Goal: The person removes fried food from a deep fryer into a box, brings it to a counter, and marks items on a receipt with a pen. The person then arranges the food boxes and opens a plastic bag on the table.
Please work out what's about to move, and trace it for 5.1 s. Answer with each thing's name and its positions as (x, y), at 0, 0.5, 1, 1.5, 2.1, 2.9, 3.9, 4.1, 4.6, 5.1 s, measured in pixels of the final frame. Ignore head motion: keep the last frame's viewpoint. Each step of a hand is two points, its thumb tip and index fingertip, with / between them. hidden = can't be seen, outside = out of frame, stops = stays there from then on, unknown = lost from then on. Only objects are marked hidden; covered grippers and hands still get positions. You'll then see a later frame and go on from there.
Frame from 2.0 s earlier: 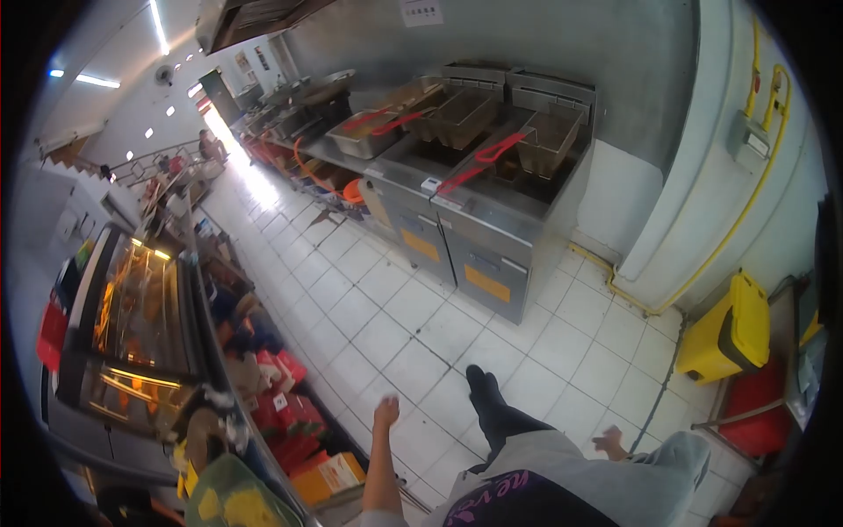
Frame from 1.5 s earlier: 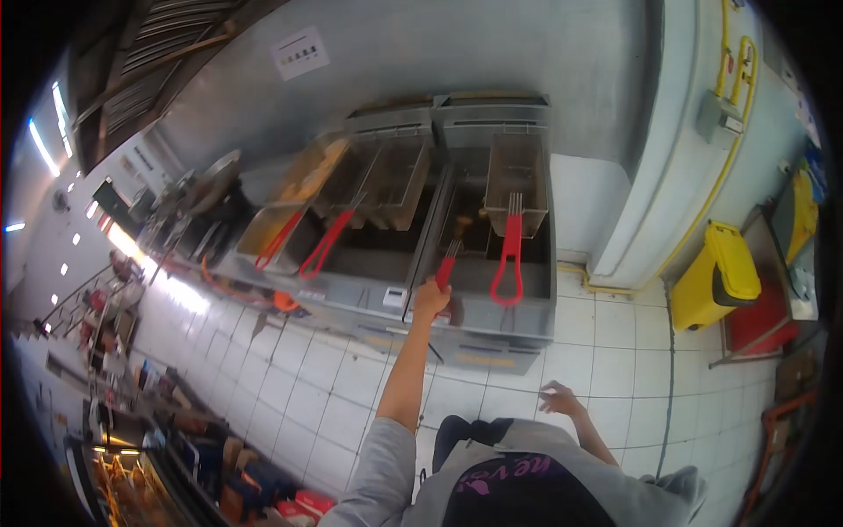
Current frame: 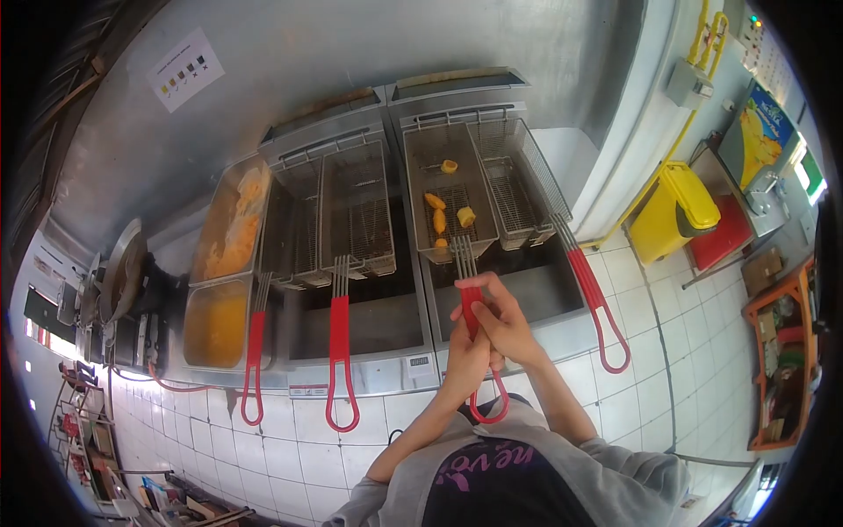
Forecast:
orange and green paper food box: hidden hidden hidden hidden hidden hidden outside outside outside (452, 522)
left hand: (487, 311)/(491, 305) (488, 302)/(501, 306) (365, 496)/(379, 479) outside outside outside outside outside outside outside/(467, 516)
right hand: (477, 301)/(463, 279) (494, 281)/(484, 260) (385, 448)/(375, 432) unknown

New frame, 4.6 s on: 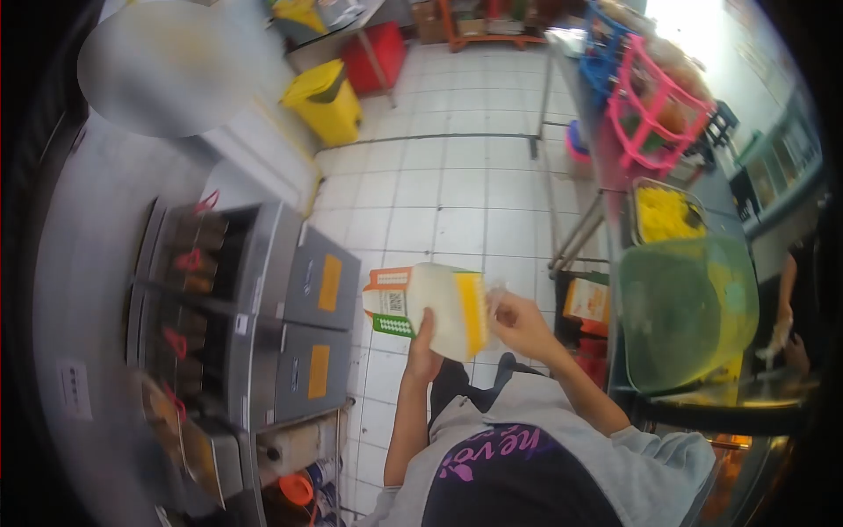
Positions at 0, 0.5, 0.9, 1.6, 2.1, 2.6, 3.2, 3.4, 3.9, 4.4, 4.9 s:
orange and green paper food box: (428, 307) (286, 332) (206, 375) (134, 390) (125, 336) (135, 304) (138, 314) (140, 301) (136, 319) (132, 318) (143, 303)
oval breaded nugget: hidden hidden (186, 280) (186, 280) (174, 265) (143, 290) (147, 304) (149, 284) (145, 299) (141, 297) (152, 286)
oval breaded nugget: hidden hidden (197, 281) (197, 281) (197, 281) (197, 281) (158, 270) (143, 287) (144, 309) (141, 306) (150, 294)
oval breaded nugget: hidden hidden (205, 285) (205, 285) (205, 285) (205, 285) (205, 285) (205, 285) (182, 282) (158, 279) (134, 275)
left hand: (421, 306)/(447, 294) (287, 327)/(300, 322) (214, 376)/(217, 372) (133, 409)/(148, 414) (123, 334)/(139, 335) (130, 303)/(142, 296) (134, 311)/(147, 306) (135, 301)/(147, 294) (131, 325)/(142, 316) (127, 323)/(139, 313) (136, 304)/(149, 297)
right hand: (489, 325)/(482, 312) (319, 253)/(320, 273) (185, 158)/(188, 144) (177, 270)/(172, 271) (186, 278)/(185, 274) (156, 256)/(156, 253) (156, 272)/(160, 268) (131, 267)/(136, 262) (225, 290)/(226, 283) (198, 281)/(194, 276) (138, 267)/(139, 265)

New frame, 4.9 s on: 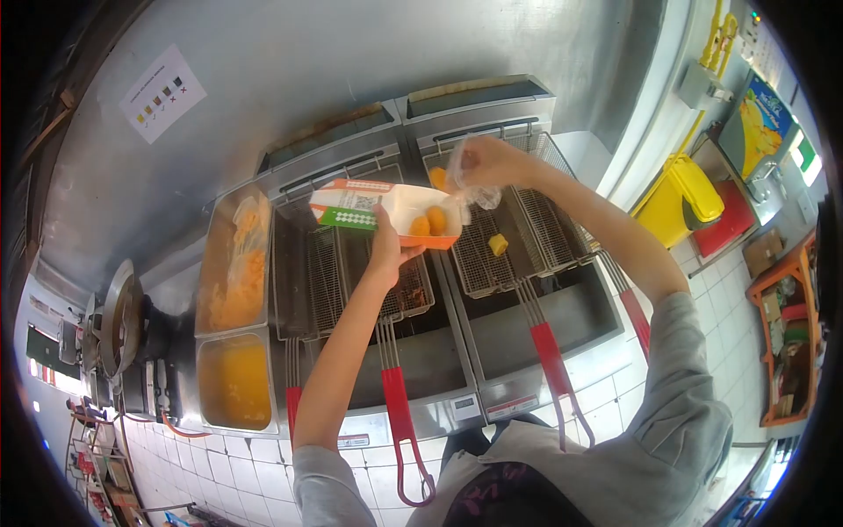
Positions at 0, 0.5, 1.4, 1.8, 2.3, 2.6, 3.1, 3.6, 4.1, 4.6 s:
orange and green paper food box: (389, 212) (360, 223) (349, 232) (354, 238) (465, 197) (700, 284) hidden (728, 474) (749, 427) (749, 425)
oval breaded nugget: (436, 219) (415, 223) (404, 228) (405, 238) (527, 216) (725, 333) hidden hidden hidden hidden
oval breaded nugget: (420, 228) (397, 234) (387, 241) (391, 249) (498, 232) (707, 331) hidden hidden hidden hidden
oval breaded nugget: (439, 178) (386, 214) (378, 215) (384, 226) (513, 197) (738, 322) hidden hidden hidden hidden
square yellow fried piece: (498, 244) (454, 240) (369, 234) (374, 242) (465, 195) (631, 212) (723, 462) hidden hidden hidden
round yellow fried roll: (471, 190) (471, 190) hidden hidden (449, 187) (623, 238) (714, 479) hidden hidden hidden
left hand: (377, 198)/(404, 205) (345, 213)/(377, 216) (326, 230)/(359, 227) (336, 231)/(365, 231) (416, 183)/(459, 190) (698, 260)/(699, 269) unknown
right hand: (458, 177)/(459, 168) (502, 247)/(489, 236) (470, 194)/(468, 187) (457, 187)/(455, 173) (696, 159)/(710, 129) unknown

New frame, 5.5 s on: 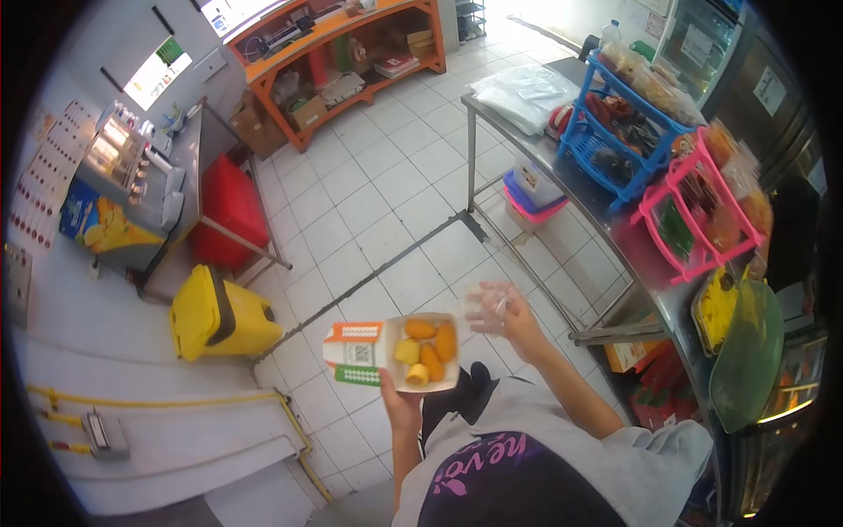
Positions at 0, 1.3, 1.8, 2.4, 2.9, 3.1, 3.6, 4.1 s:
orange and green paper food box: (393, 353) (423, 8) outside outside (563, 0) (601, 6) (647, 36) (687, 62)
oval breaded nugget: (447, 341) (460, 13) (469, 0) (522, 19) (572, 24) (608, 32) (647, 62) hidden
oval breaded nugget: (432, 362) (428, 3) outside (516, 2) (568, 6) (605, 13) (645, 40) hidden
oval breaded nugget: (420, 328) (445, 2) outside (518, 9) (569, 15) (607, 23) (650, 58) (677, 75)
square yellow fried piece: (407, 350) (412, 22) outside (508, 12) (560, 15) (598, 22) (642, 57) (674, 80)
round yellow fried roll: (416, 375) (397, 27) outside (504, 16) (556, 18) (593, 24) (634, 55) hidden
left hand: (378, 367)/(394, 349) outside/(395, 1) outside outside/(508, 4) (556, 1)/(563, 10) (594, 7)/(601, 17) (641, 38)/(644, 51) (682, 66)/(679, 77)
right hand: (487, 299)/(482, 284) (559, 56)/(571, 60) (572, 56)/(582, 65) (547, 8)/(552, 14) (581, 15)/(588, 16) (611, 32)/(616, 34) (644, 37)/(650, 40) (670, 57)/(673, 59)

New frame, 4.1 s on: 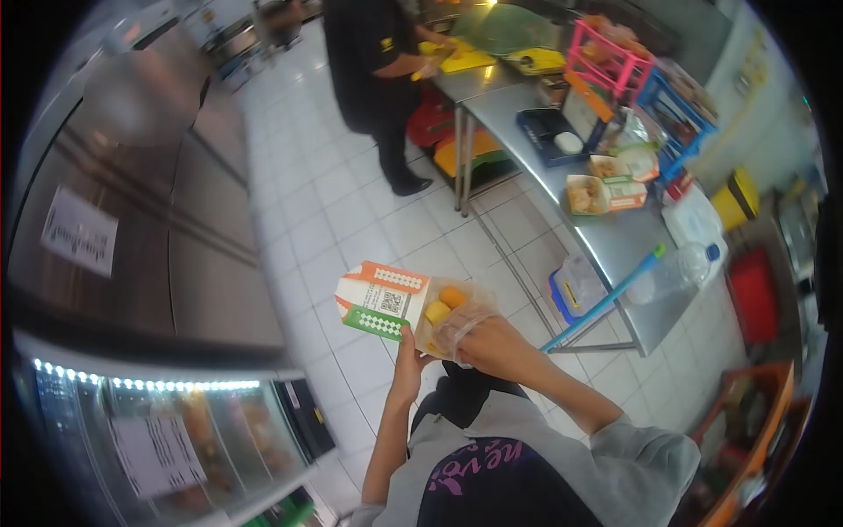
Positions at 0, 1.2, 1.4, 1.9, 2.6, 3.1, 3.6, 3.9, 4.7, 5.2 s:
orange and green paper food box: (402, 306) (470, 108) (487, 97) (500, 94) (513, 101) stops
oval breaded nugget: hidden (495, 141) (506, 129) hidden hidden hidden hidden (507, 109) (507, 109) hidden
oval breaded nugget: hidden (479, 139) (492, 125) hidden hidden hidden hidden (495, 108) (495, 108) hidden
oval breaded nugget: (452, 296) (491, 121) (504, 111) hidden hidden hidden hidden (497, 102) (497, 102) hidden
square yellow fried piece: (437, 312) (476, 137) (491, 126) (512, 111) (543, 132) stops
round yellow fried roll: hidden (540, 145) (538, 110) (538, 115) stops
small sauce packet: hidden hidden hidden hidden hidden hidden hidden (536, 71) (528, 42) hidden
left hand: (402, 324)/(422, 311) (459, 108)/(471, 123) (477, 95)/(487, 111) (493, 95)/(502, 112) (600, 57)/(602, 62) (662, 112)/(673, 111) (652, 103)/(651, 103) (527, 70)/(527, 71) (552, 50)/(554, 45) (559, 85)/(561, 78)
right hand: (458, 345)/(451, 334) (536, 133)/(546, 127) (528, 89)/(540, 89) (517, 98)/(530, 94) (578, 128)/(591, 132) (619, 183)/(625, 175) (638, 184)/(643, 181) (621, 149)/(623, 139) (579, 66)/(577, 65) (592, 99)/(589, 99)

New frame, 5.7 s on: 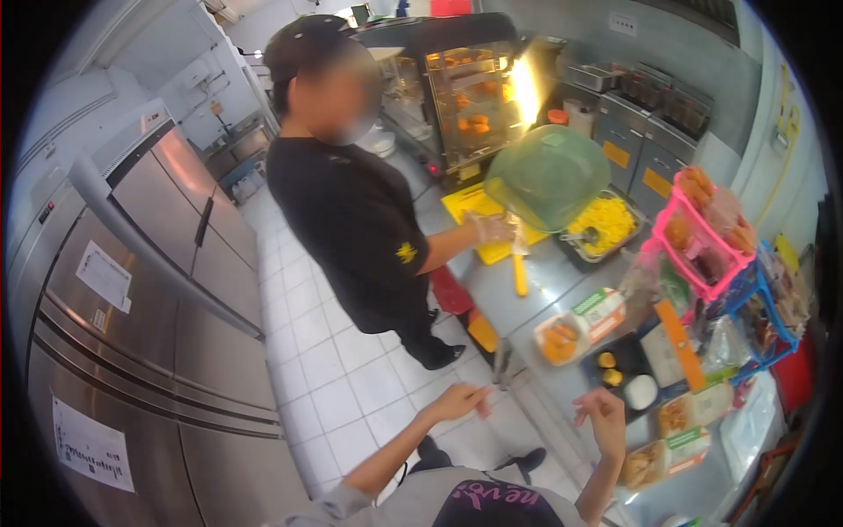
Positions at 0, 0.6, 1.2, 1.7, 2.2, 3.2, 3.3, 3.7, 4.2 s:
white paper receipt: hidden hidden hidden (319, 65) (322, 63) (242, 293) (246, 314) (292, 405) (465, 524)
left hand: (490, 390)/(488, 407) (320, 483)/(325, 481) (268, 365)/(275, 367) (278, 283)/(283, 285) (296, 226)/(301, 232) (264, 310)/(282, 309) (267, 328)/(271, 320) (338, 423)/(358, 429) (494, 502)/(573, 495)
right hand: (585, 396)/(579, 401) (363, 364)/(370, 364) (293, 245)/(295, 246) (321, 90)/(333, 81) (319, 69)/(328, 59) (260, 308)/(271, 319) (270, 328)/(282, 339) (306, 416)/(319, 414) (425, 509)/(436, 496)

